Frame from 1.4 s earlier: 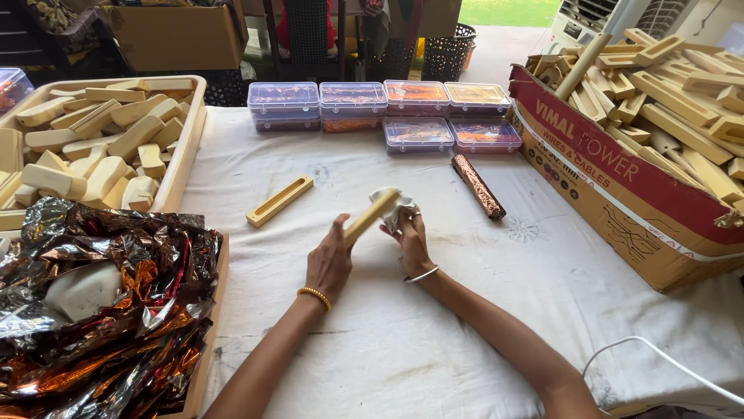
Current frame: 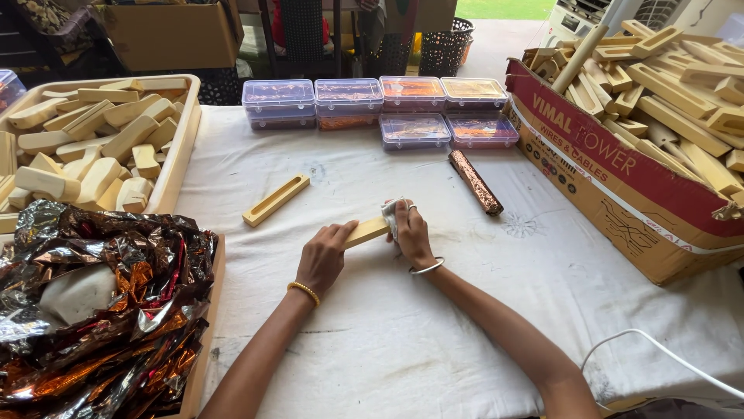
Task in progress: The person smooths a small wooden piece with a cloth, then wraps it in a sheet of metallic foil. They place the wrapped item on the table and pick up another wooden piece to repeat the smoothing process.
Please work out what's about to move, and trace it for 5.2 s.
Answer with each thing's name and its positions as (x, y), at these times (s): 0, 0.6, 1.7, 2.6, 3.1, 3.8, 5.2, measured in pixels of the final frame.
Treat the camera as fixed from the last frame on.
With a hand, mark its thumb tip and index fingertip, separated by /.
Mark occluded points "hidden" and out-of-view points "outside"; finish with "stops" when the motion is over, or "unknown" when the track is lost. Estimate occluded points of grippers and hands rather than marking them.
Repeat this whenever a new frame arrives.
slotted wooden piece: (369, 229) (362, 223) (352, 238) (368, 229) (358, 232) stops
small grey-white cloth: (394, 216) (391, 213) (372, 225) (334, 243) (370, 220) (384, 221) (379, 224)
left hand: (341, 235)/(355, 220) (336, 233)/(346, 212) (338, 242)/(337, 216) (347, 247)/(335, 222) (347, 228)/(360, 236) (337, 221)/(348, 247) (351, 225)/(349, 252)
right hand: (399, 203)/(385, 207) (389, 206)/(386, 199) (372, 228)/(367, 217) (353, 246)/(335, 225) (389, 222)/(370, 198) (388, 222)/(384, 215) (388, 226)/(369, 214)

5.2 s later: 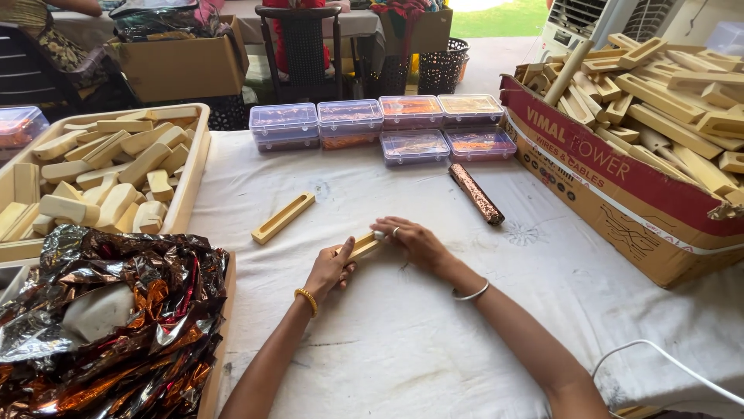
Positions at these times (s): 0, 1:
small grey-white cloth: (380, 234) (442, 207)
left hand: (353, 237)/(352, 263) (301, 233)/(278, 209)
right hand: (388, 236)/(370, 225) (371, 251)/(381, 231)

